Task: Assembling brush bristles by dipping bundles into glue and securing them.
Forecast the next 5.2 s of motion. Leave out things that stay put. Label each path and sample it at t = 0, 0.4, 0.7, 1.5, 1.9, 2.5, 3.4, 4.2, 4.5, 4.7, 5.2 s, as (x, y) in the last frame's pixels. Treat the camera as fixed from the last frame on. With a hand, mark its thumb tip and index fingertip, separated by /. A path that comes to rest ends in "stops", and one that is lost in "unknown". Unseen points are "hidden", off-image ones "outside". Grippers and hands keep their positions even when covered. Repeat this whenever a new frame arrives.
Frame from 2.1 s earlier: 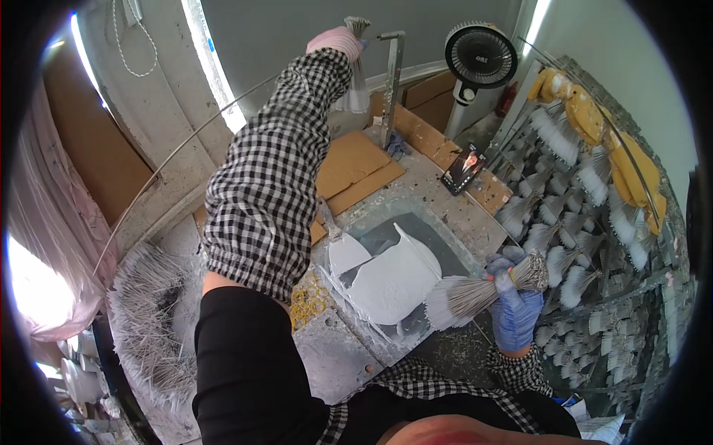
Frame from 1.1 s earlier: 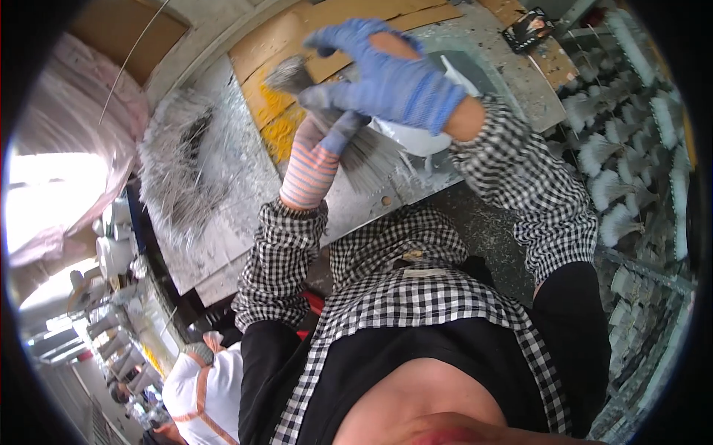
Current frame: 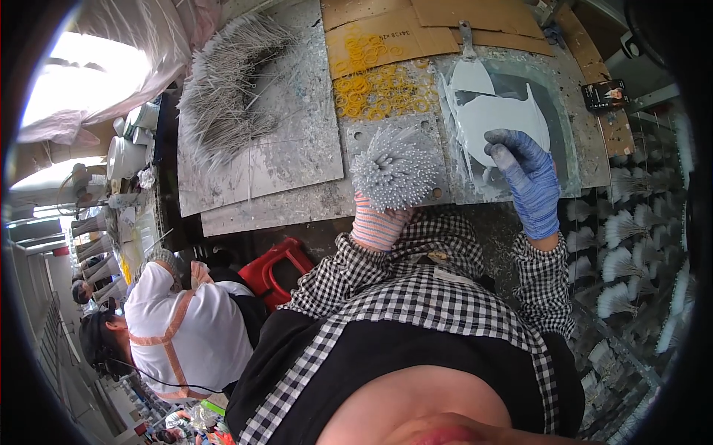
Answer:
banded bundle of grey bristles: (394, 167) (359, 157) (363, 150) (359, 144) (364, 151) (343, 135) (381, 133) (438, 122) (436, 121) (430, 114) (447, 109)
left hand: (404, 181)/(418, 166) (345, 142)/(356, 132) (356, 136)/(362, 125) (352, 127)/(359, 115) (318, 142)/(345, 127) (335, 147)/(351, 133) (400, 149)/(391, 110) (458, 127)/(455, 96) (462, 119)/(454, 91) (452, 105)/(440, 83) (477, 99)/(470, 71)
right hand: (494, 151)/(489, 136) (492, 160)/(486, 149) (489, 167)/(482, 154) (481, 173)/(474, 161) (474, 176)/(469, 166) (466, 183)/(461, 173) (433, 174)/(429, 159) (467, 157)/(465, 138) (483, 155)/(474, 144) (491, 161)/(485, 152) (492, 128)/(494, 116)

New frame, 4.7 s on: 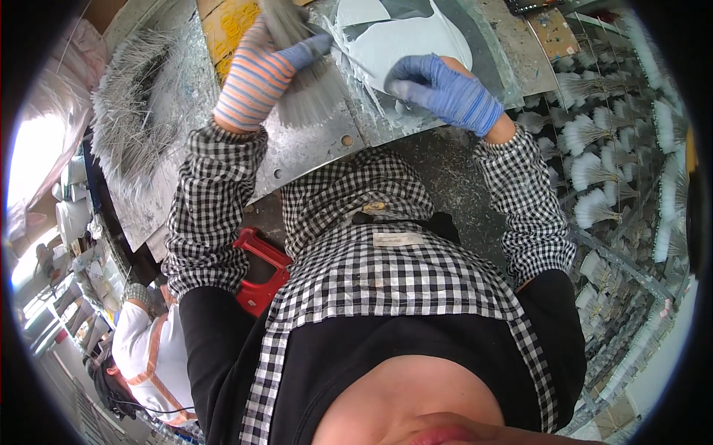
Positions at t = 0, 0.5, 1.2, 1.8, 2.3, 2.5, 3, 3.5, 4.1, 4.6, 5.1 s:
banded bundle of grey bristles: (301, 61) (321, 48) (410, 32) (412, 31) (302, 33) (288, 73) (322, 120) (325, 117) (277, 64) (181, 79) (94, 122)
left hand: (322, 42)/(306, 24) (352, 25)/outside (392, 32)/(398, 17) (388, 33)/(396, 16) (248, 33)/(289, 10) (284, 87)/(308, 66) (277, 105)/(323, 86) (328, 105)/(351, 89) (273, 57)/(293, 42) (163, 63)/(163, 41) (72, 117)/(71, 104)
right hand: (394, 88)/(388, 82) (384, 52)/(388, 39) (389, 53)/(390, 44) (391, 55)/(394, 44) (463, 35)/(457, 19) (432, 64)/(425, 51) (401, 55)/(394, 34) (279, 53)/(277, 25) (221, 42)/outside (110, 86)/(128, 35) unknown

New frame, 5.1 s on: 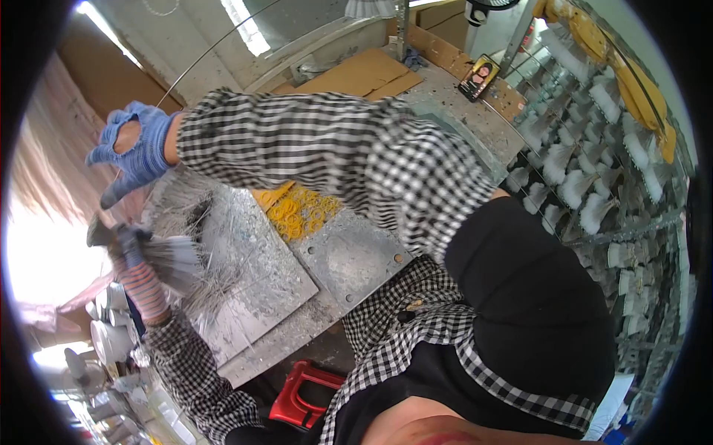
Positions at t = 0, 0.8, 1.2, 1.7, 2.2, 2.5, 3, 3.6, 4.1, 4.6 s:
banded bundle of grey bristles: (150, 250) (125, 240) (154, 200) (250, 58) (316, 7) (302, 17) (302, 17) (302, 17) (302, 17) hidden
handful of loose grey bristles: hidden hidden hidden hidden hidden hidden (209, 280) (197, 291) (233, 310) (227, 320)
left hand: (129, 239)/(124, 227) (104, 223)/(88, 220) (133, 189)/(120, 183) (246, 36)/(227, 26) (314, 29)/(300, 10) (342, 236)/(328, 215) (215, 291)/(188, 273) (216, 288)/(196, 281) (248, 319)/(222, 312) (241, 320)/(217, 313)
right hand: (118, 208)/(98, 163) (143, 159)/(152, 157) (144, 144)/(148, 151) (357, 84)/(354, 72) (402, 236)/(394, 223) (384, 222)/(377, 213) (254, 271)/(243, 278) (196, 289)/(190, 290) (195, 262)/(190, 268) (198, 297)/(194, 298)

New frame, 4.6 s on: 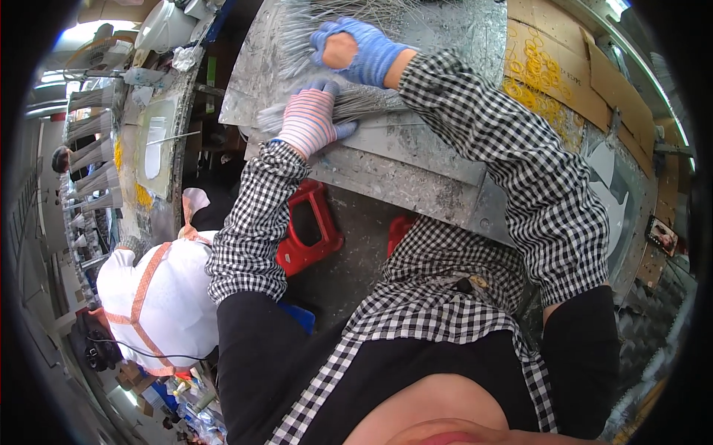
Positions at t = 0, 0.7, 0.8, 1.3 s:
handful of loose grey bristles: (334, 109) (341, 153) (340, 152) (319, 159)
left hand: (348, 124)/(330, 92) (346, 169)/(337, 137) (343, 167)/(334, 138) (316, 180)/(309, 156)
right hand: (332, 60)/(325, 56) (330, 87)/(319, 84) (345, 96)/(327, 89) (395, 161)/(382, 149)

